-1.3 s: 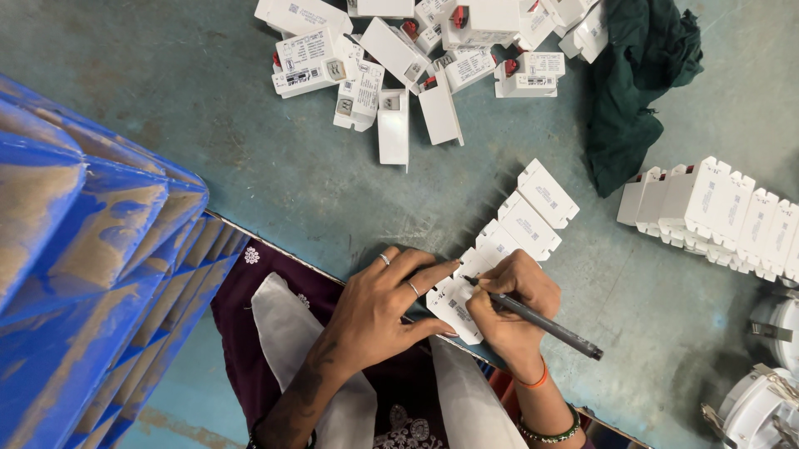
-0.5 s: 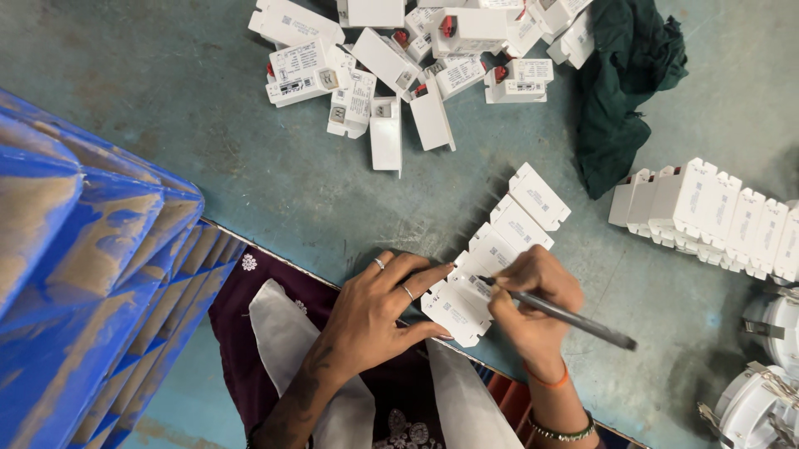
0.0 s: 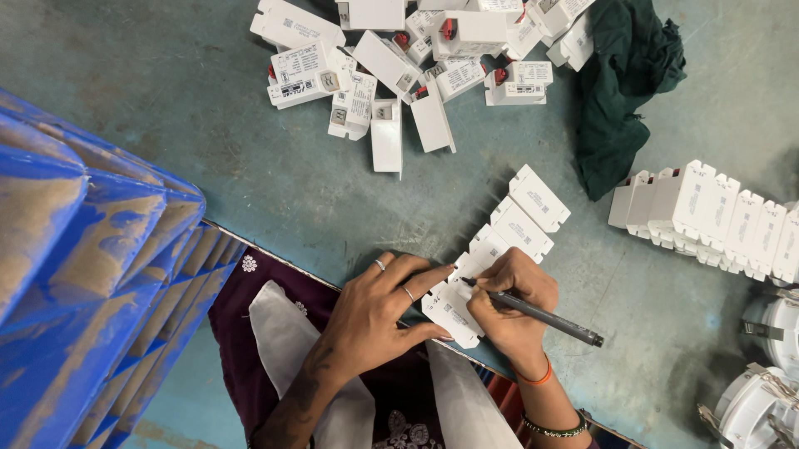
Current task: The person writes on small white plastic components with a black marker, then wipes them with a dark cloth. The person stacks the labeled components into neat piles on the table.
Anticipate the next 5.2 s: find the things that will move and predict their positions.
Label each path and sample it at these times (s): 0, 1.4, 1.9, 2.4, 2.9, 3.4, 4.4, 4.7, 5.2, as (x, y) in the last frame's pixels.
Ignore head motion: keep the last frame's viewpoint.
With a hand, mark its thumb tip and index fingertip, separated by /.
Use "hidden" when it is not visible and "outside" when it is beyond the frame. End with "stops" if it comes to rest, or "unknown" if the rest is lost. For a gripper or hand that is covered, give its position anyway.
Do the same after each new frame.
black marker pen: (534, 312) (534, 312) (536, 312) (566, 314) (562, 283) (550, 290) stops
left hand: (449, 341)/(449, 267) (450, 342)/(449, 267) (449, 341)/(449, 266) (450, 330)/(443, 258) (479, 233)/(467, 232) (478, 238)/(468, 237) stops
right hand: (480, 287)/(497, 293) (484, 285)/(500, 291) (484, 282)/(499, 290) (504, 287)/(519, 297) (499, 261)/(512, 265) stops

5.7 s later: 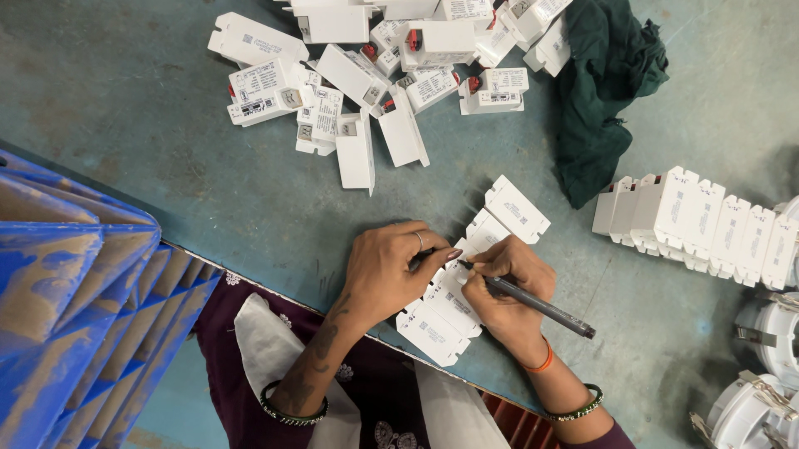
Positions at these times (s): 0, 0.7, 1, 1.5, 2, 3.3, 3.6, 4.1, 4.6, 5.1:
black marker pen: (528, 298) (529, 298) (530, 298) (545, 298) (551, 266) (545, 268) (546, 268) (563, 260) (550, 263) (550, 261)
black marker cap: (422, 256) (422, 256) (421, 256) (421, 254) (441, 225) stops
left hand: (453, 251)/(445, 250) (453, 251)/(445, 251) (453, 251)/(443, 252) (452, 249)/(442, 250) (473, 224)/(459, 224) stops
right hand: (476, 271)/(493, 279) (477, 270)/(495, 277) (477, 270)/(496, 278) (487, 274)/(503, 281) (495, 247)/(510, 253) (493, 245)/(509, 253) (493, 245)/(511, 253) (506, 240)/(522, 249) (494, 241)/(512, 251) (495, 238)/(511, 247)

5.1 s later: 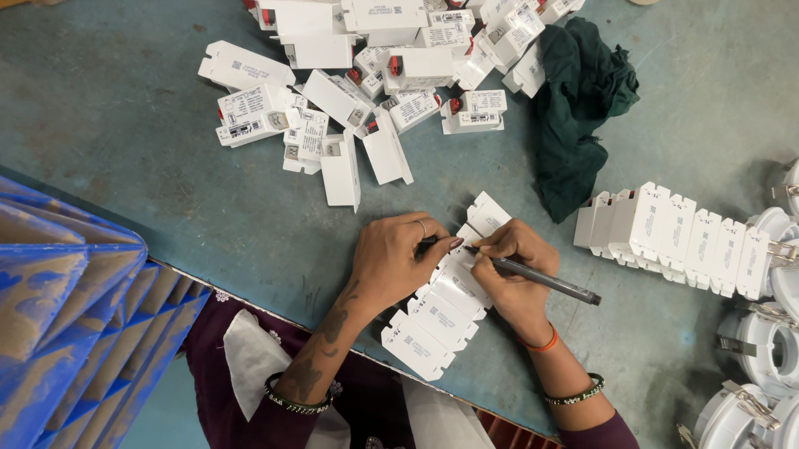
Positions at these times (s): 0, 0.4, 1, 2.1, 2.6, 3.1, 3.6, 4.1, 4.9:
black marker pen: (533, 274) (531, 273) (536, 274) (565, 250) (548, 245) stops
black marker cap: (428, 242) (429, 241) (430, 241) (441, 210) (445, 214) stops
left hand: (456, 240)/(445, 242) (456, 240)/(446, 242) (456, 239)/(446, 241) (467, 206)/(454, 211) (472, 208)/(466, 208) stops
right hand: (480, 252)/(496, 261) (479, 252)/(495, 261) (484, 251)/(500, 260) (508, 233)/(520, 239) (495, 228)/(505, 233) (492, 227)/(503, 233) (496, 226)/(507, 232) stops

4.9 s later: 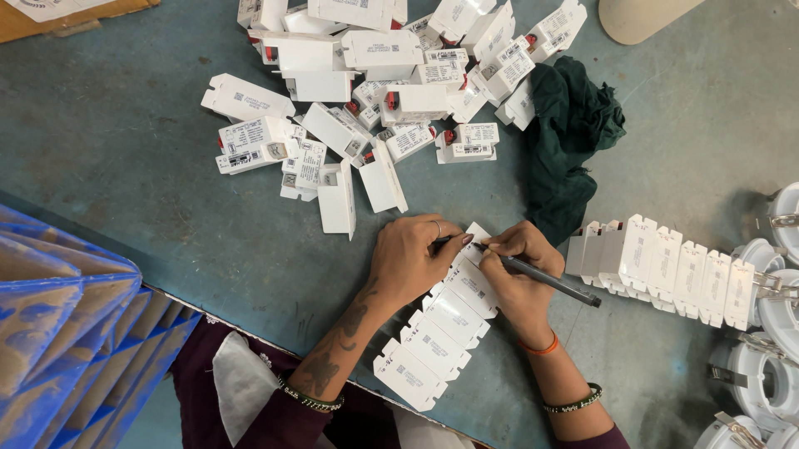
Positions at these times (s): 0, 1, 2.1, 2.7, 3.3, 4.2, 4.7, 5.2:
black marker pen: (538, 274) (539, 274) (562, 272) (675, 338) (541, 343) (534, 337) (550, 359) (567, 381)
black marker cap: (441, 243) (439, 244) (439, 238) (415, 206) (398, 306) (473, 351) (504, 330) (528, 313)
left hand: (464, 237)/(461, 237) (465, 236)/(460, 236) (464, 236)/(455, 236) (422, 222)/(434, 184) (415, 326)/(386, 265) (451, 376)/(462, 390) (385, 374)/(380, 323) (359, 369)/(355, 321)
right hand: (490, 250)/(500, 256) (493, 248)/(500, 254) (513, 246)/(523, 255) (639, 302)/(647, 289) (489, 351)/(492, 337) (521, 364)/(459, 363) (587, 318)/(570, 293) (558, 316)/(560, 270)

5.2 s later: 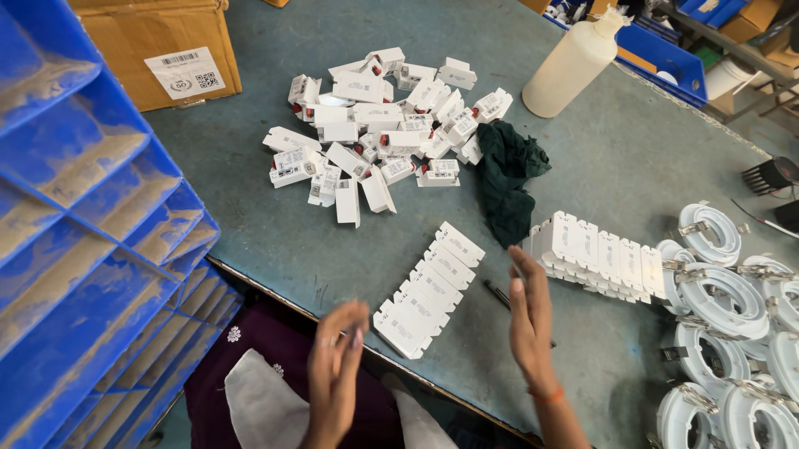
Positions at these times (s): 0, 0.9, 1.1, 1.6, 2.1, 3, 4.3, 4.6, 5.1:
row of white plastic components: (429, 289) (428, 290) (429, 290) (426, 291) (411, 284) (423, 271) (594, 253) stops
left hand: (362, 335)/(358, 305) (426, 220)/(436, 194) (429, 221)/(437, 194) (345, 345)/(349, 326) (391, 342)/(365, 302) (396, 313)/(369, 263) (566, 264)/(546, 235) (547, 238)/(521, 215) (558, 235)/(516, 217)
right hand: (514, 282)/(514, 254) (493, 263)/(502, 243) (488, 260)/(500, 241) (476, 234)/(474, 219) (464, 243)/(461, 247) (486, 254)/(481, 249) (660, 266)/(646, 273) (680, 265)/(656, 269) (683, 268)/(680, 262)

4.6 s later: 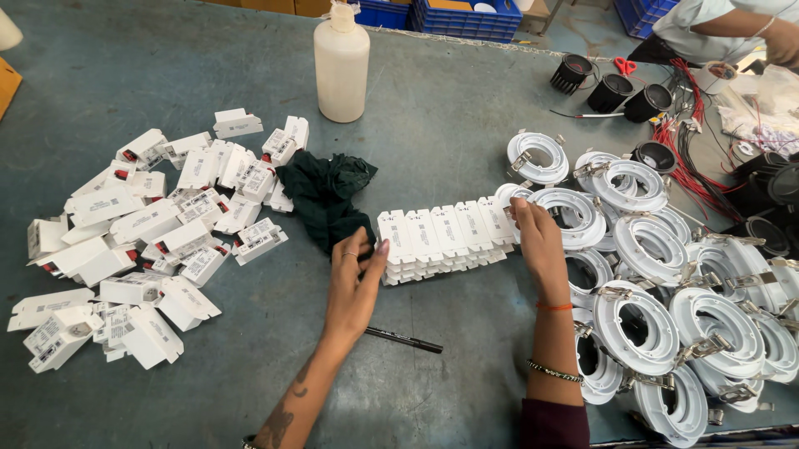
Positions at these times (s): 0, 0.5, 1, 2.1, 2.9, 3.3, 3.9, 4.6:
small white plastic component: (152, 337) (152, 337) (152, 337) (221, 373) (282, 370) (280, 380) (280, 384) (281, 388)
small white plastic component: (187, 303) (187, 303) (187, 303) (301, 312) (274, 346) (266, 360) (266, 364) (264, 372)
small white plastic component: (258, 241) (258, 241) (258, 241) (258, 241) (258, 241) (258, 241) (299, 283) (283, 323)
left hand: (387, 248)/(365, 229) (387, 246)/(362, 232) (232, 328)/(211, 308) (220, 383)/(180, 352) (293, 391)/(237, 313) (292, 397)/(250, 313) (288, 404)/(251, 320) (293, 409)/(236, 315)
right hand: (521, 201)/(511, 209) (523, 204)/(526, 193) (412, 224)/(433, 176) (308, 328)/(310, 292) (299, 339)/(290, 322) (264, 255)/(248, 221) (309, 267)/(318, 261) (297, 325)/(279, 301)

